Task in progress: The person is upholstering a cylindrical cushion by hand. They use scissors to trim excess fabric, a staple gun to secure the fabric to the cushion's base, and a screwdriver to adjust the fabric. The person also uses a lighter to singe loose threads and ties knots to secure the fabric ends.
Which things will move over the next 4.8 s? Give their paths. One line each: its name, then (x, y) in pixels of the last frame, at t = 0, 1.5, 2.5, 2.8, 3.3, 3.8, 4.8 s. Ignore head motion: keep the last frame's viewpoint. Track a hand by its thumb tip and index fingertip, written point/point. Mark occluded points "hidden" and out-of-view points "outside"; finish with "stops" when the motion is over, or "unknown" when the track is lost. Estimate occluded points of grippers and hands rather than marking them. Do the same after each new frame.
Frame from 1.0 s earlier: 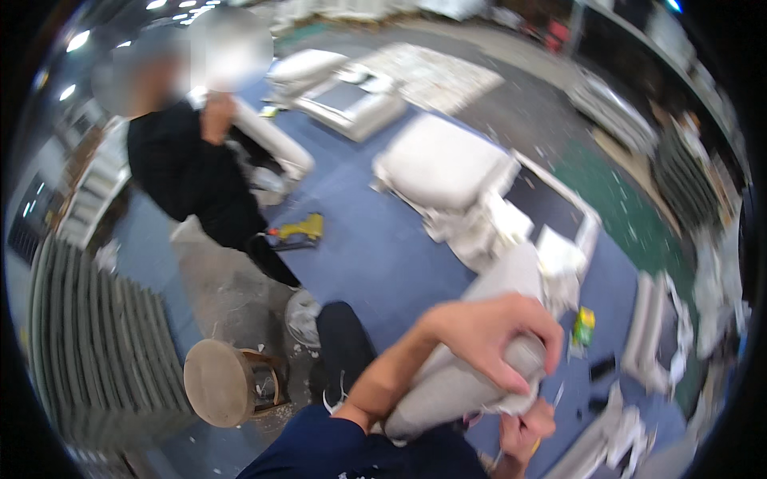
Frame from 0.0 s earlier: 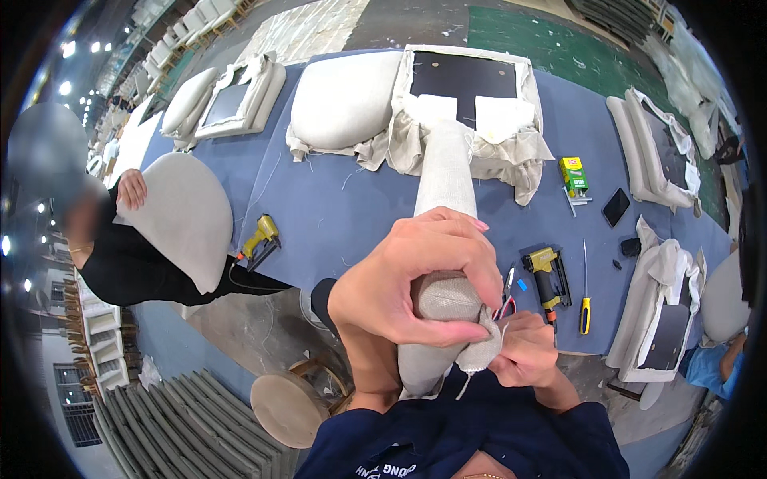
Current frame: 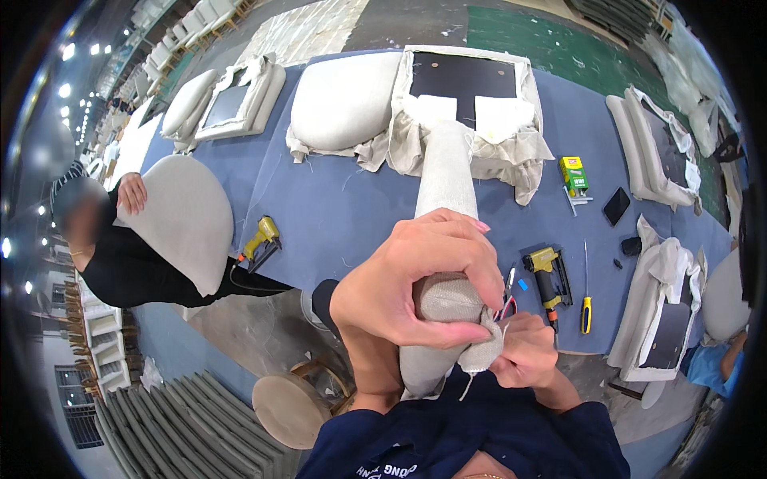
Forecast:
beige fabric-covered chair cushion: (441, 257) (440, 265) (328, 294) (362, 287) (395, 282) (415, 232) (442, 170)
left hand: (477, 337)/(485, 308) (502, 360)/(515, 328) (318, 261)/(247, 252) (393, 290)/(287, 268) (396, 307)/(353, 249) (435, 239)/(414, 178) (458, 107)/(453, 78)
right hand: (477, 349)/(478, 342) (506, 367)/(510, 365) (494, 233)/(498, 213) (360, 205)/(355, 194) (490, 151)/(451, 157) (494, 151)/(513, 125) (474, 134)/(480, 119)

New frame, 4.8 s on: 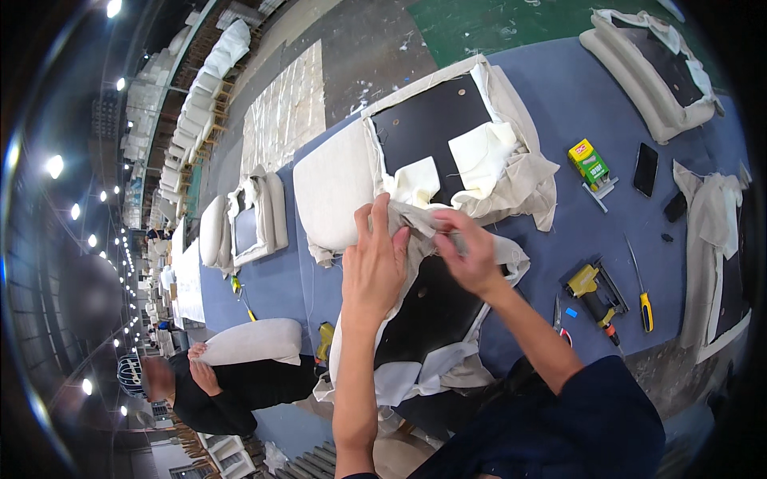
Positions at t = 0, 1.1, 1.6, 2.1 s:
beige fabric-covered chair cushion: (413, 305) (407, 338) (413, 332) (410, 320)
yellow and black pneumatic staple gun: (594, 293) (526, 232) (501, 246) (500, 261)
left hand: (403, 229)/(384, 197) (427, 225)/(401, 194) (429, 235)/(417, 199) (399, 210)/(409, 197)
right hand: (439, 235)/(436, 218) (511, 253)/(514, 242) (488, 263)/(489, 238) (483, 275)/(487, 249)

